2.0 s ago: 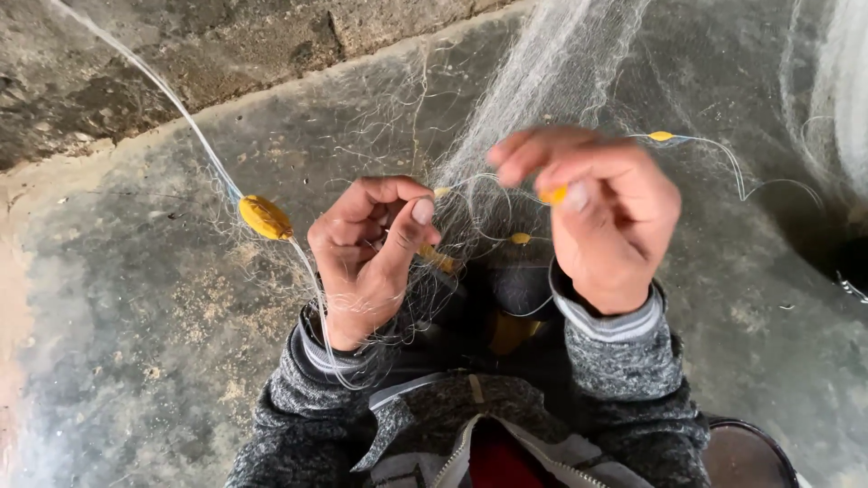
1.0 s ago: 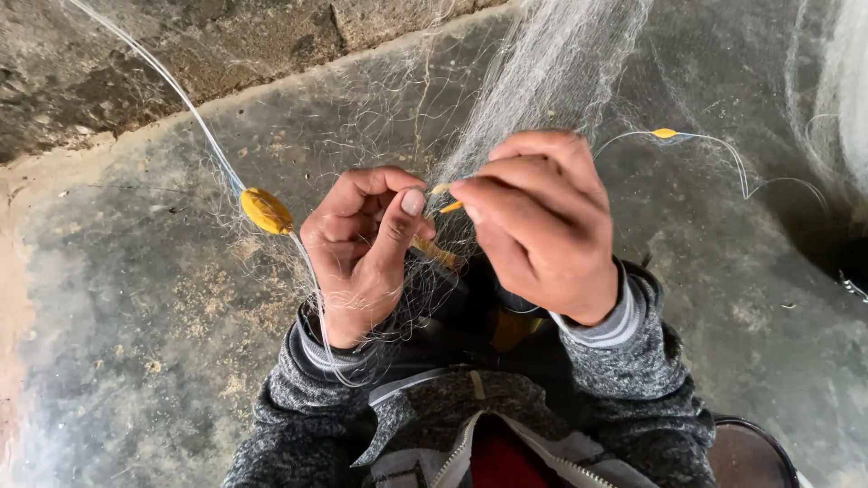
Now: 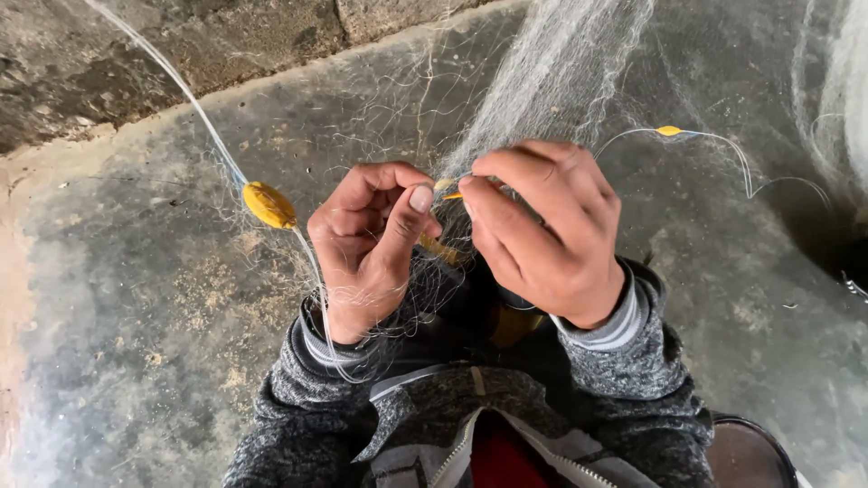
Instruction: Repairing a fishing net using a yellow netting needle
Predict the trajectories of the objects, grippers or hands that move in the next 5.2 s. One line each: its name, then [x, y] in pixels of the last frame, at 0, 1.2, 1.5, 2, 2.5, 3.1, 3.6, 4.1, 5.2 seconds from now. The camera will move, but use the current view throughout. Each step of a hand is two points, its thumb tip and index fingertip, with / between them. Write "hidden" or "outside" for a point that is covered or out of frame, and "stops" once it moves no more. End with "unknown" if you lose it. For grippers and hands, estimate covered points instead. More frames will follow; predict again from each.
yellow netting needle: [456, 197] [456, 197] [450, 197] [466, 216] [535, 245] [546, 258] [513, 274] [526, 232] [496, 222]
white fishing net with yellow floats: [506, 119] [506, 120] [508, 120] [510, 121] [517, 130] [520, 133] [521, 134] [532, 135] [540, 126]
left hand: [425, 193]/[422, 188] [423, 196]/[424, 191] [427, 198]/[427, 194] [433, 196]/[433, 194] [416, 195]/[419, 180] [421, 195]/[423, 182] [424, 201]/[426, 188] [458, 209]/[457, 174] [488, 186]/[484, 193]
right hand: [475, 183]/[469, 187] [474, 187]/[465, 180] [468, 192]/[458, 181] [464, 204]/[472, 205] [538, 239]/[542, 235] [560, 262]/[563, 246] [523, 273]/[517, 261] [513, 238]/[512, 232] [483, 224]/[479, 215]

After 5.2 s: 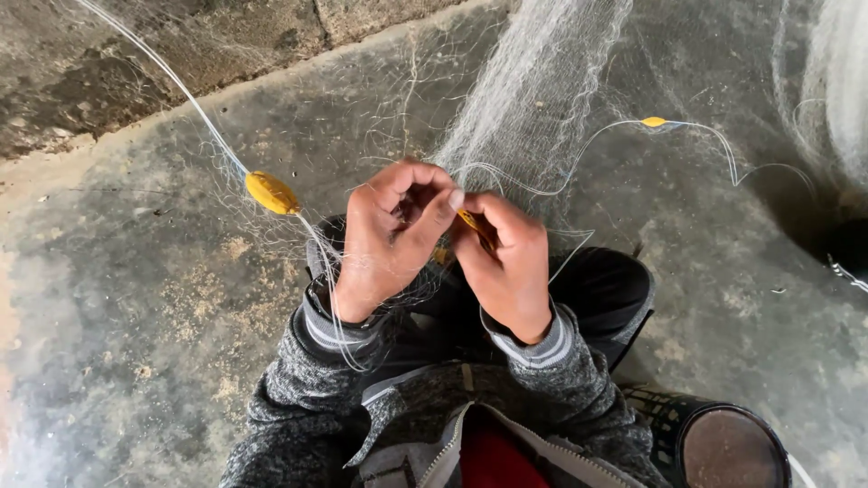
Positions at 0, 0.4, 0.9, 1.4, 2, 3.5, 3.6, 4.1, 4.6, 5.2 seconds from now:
yellow netting needle: [469, 221] [467, 230] [479, 220] [502, 286] [534, 375] hidden [534, 390] stops
white fishing net with yellow floats: [509, 122] [512, 122] [513, 118] [512, 85] [527, 38] [524, 43] [520, 39] [504, 38] [510, 33] [501, 35]
left hand: [458, 185]/[456, 192] [436, 184]/[446, 197] [437, 183]/[440, 184] [404, 151]/[437, 161] [434, 145]/[447, 149] [402, 208]/[426, 194] [394, 201]/[416, 186] [386, 202]/[408, 179] [395, 197]/[417, 176] [395, 186]/[412, 175]
right hand: [459, 223]/[454, 214] [459, 225]/[449, 220] [477, 218]/[457, 196] [504, 256]/[479, 246] [506, 244]/[498, 247] unknown

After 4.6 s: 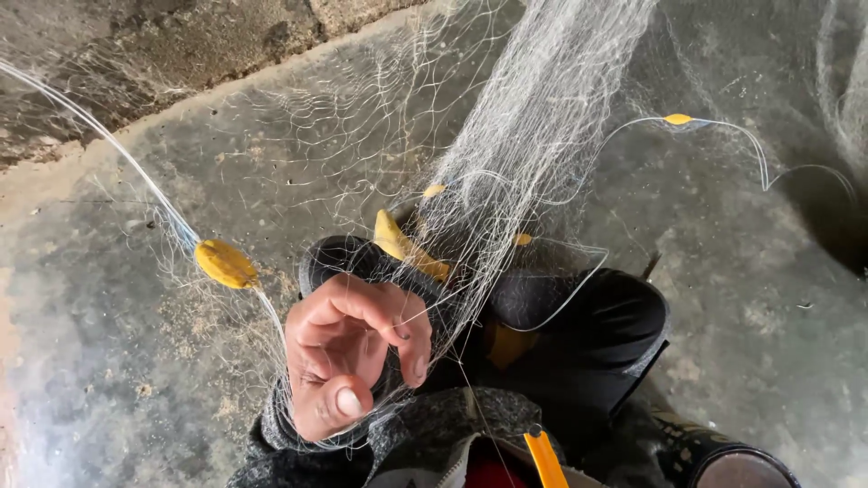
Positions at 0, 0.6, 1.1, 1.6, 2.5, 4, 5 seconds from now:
white fishing net with yellow floats: [517, 156] [504, 166] [494, 180] [496, 194] [481, 203] [476, 194] [499, 183]
black-handled scissors: [651, 267] hidden hidden [738, 249] [538, 374] [738, 247] hidden
left hand: [365, 393]/[398, 333] [364, 379]/[392, 329] [405, 433]/[377, 353] [390, 437]/[387, 368] [387, 405]/[383, 368] [303, 331]/[341, 241] [297, 298]/[333, 229]
right hand: [677, 322]/[675, 319] [679, 347]/[676, 344] [687, 287]/[684, 286] [690, 268]/[711, 257] [538, 363]/[556, 344] [696, 265]/[735, 259] outside

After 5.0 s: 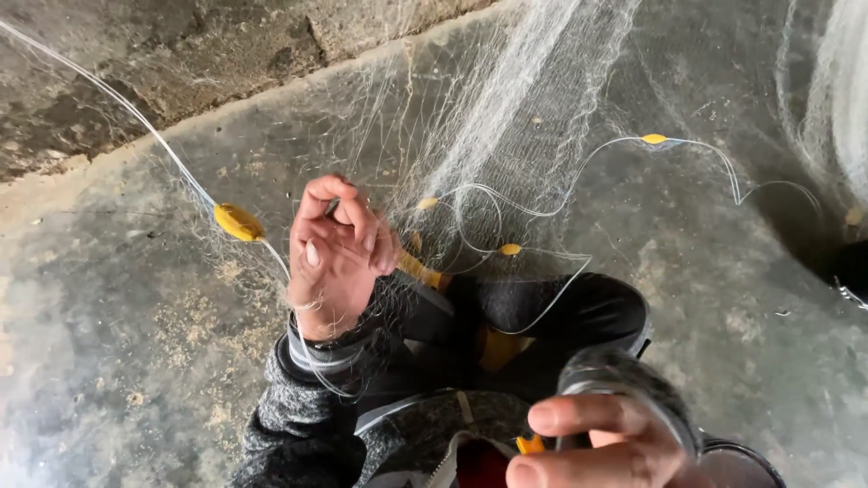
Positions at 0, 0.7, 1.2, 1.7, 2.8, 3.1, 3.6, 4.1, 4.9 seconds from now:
yellow netting needle: [530, 445] [515, 211] [583, 249] [688, 250] [492, 210] [565, 230] [662, 284] [625, 280] [559, 237]
white fishing net with yellow floats: [495, 149] [497, 153] [526, 166] [508, 167] [513, 139] [505, 161] [520, 172] [527, 157] [521, 147]
left hand: [319, 246]/[349, 193] [228, 224]/[305, 193] [209, 215]/[263, 178] [237, 197]/[214, 123] [296, 314]/[371, 151] [322, 285]/[381, 139] [306, 267]/[313, 129] [321, 319]/[374, 169] [464, 254]/[480, 205]
right hand: outside [512, 217]/[504, 225] [584, 251]/[570, 255] [690, 263]/[679, 250] [503, 197]/[494, 196] [568, 230]/[557, 229] [667, 287]/[651, 283] [630, 275]/[626, 263] [567, 230]/[559, 221]

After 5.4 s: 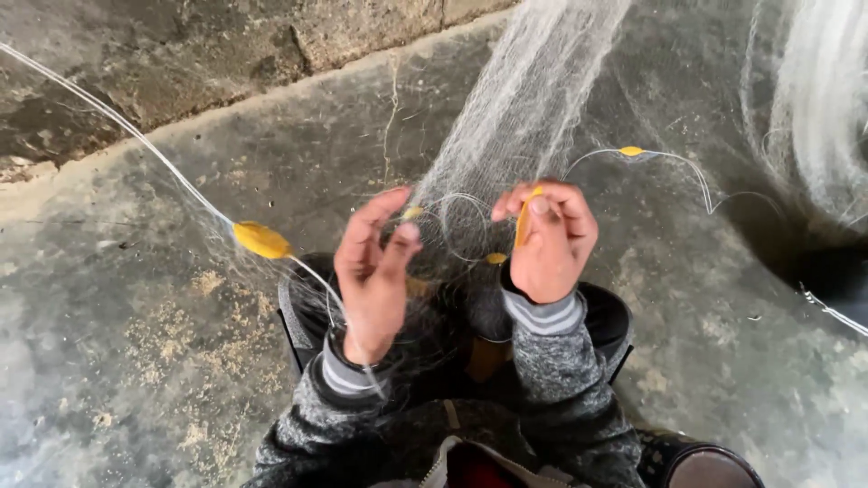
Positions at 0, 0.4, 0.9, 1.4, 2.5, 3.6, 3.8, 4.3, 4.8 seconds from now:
yellow netting needle: [525, 216] [571, 264] [590, 247] [595, 224] [590, 194] [615, 229] [605, 233] [612, 239] [612, 243]
white fishing net with yellow floats: [499, 149] [530, 157] [561, 149] [538, 137] [516, 134] [560, 135] [548, 138] stops
left hand: [419, 226]/[406, 194] [450, 211]/[469, 185] [361, 74]/[472, 40] [273, 191]/[369, 85] [465, 310]/[512, 206] [378, 162]/[479, 121] [364, 164]/[462, 132] [346, 163]/[449, 128] [347, 176]/[453, 132]
right hand: [535, 201]/[529, 196] [583, 260]/[572, 253] [597, 242]/[591, 243] [602, 222]/[598, 222] [601, 184]/[591, 183] [629, 220]/[618, 221] [619, 225]/[610, 222] [627, 233]/[616, 228] [630, 238]/[618, 232]

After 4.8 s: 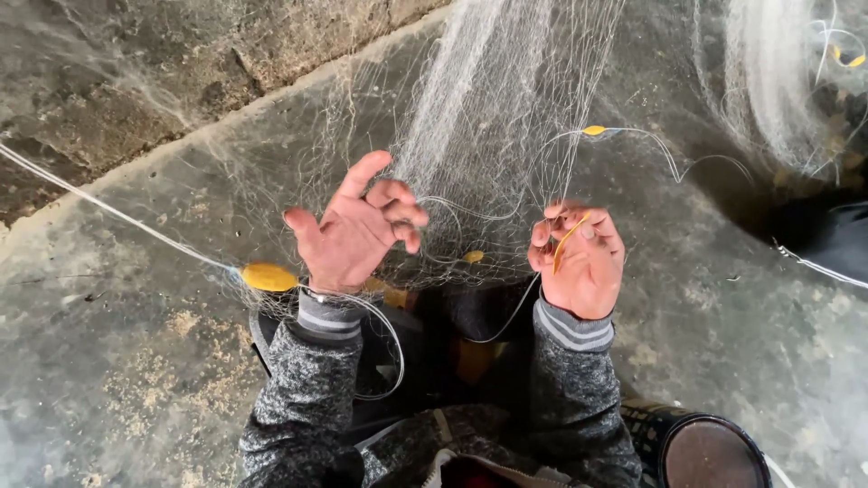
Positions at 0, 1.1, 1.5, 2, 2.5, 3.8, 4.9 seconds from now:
white fishing net with yellow floats: [486, 149] [484, 151] [488, 151] [491, 147] [487, 155] [453, 183] [425, 204]
left hand: [279, 213]/[385, 152] [282, 200]/[395, 167] [283, 214]/[394, 169] [369, 265]/[432, 188] [335, 230]/[421, 184] [150, 316]/[264, 240] [126, 325]/[245, 228]

